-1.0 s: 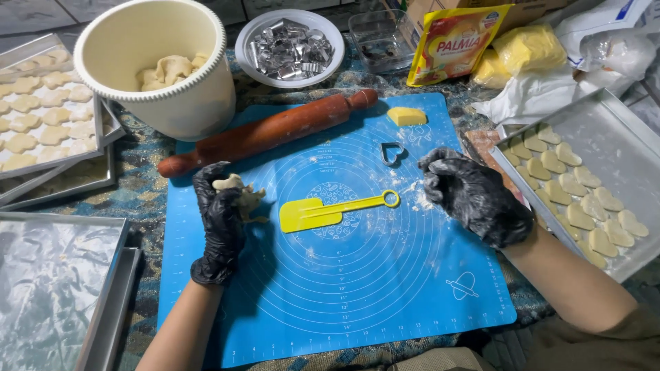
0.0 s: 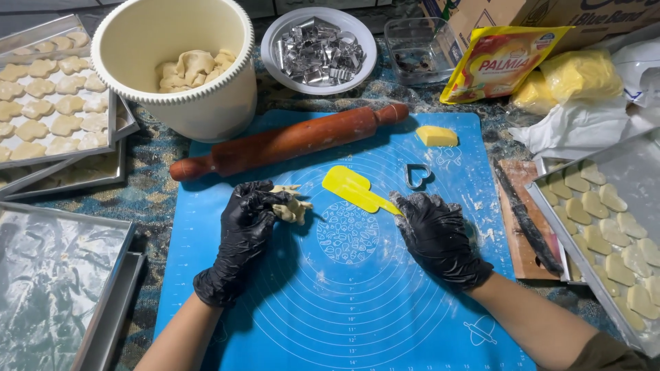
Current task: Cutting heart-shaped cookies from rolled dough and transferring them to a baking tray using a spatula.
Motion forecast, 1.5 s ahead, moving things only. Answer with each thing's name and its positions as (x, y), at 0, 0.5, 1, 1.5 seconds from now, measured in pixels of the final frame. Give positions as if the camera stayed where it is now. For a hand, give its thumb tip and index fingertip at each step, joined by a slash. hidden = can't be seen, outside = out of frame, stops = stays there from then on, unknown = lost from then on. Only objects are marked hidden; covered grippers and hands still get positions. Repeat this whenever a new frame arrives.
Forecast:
lump of dough scraps: (289, 205) (317, 213) (321, 192) (320, 186)
left hand: (272, 203)/(274, 194) (324, 225)/(326, 192) (329, 199)/(328, 199) (197, 77)/(142, 54)
right hand: (392, 226)/(406, 194) (392, 229)/(396, 197) stops

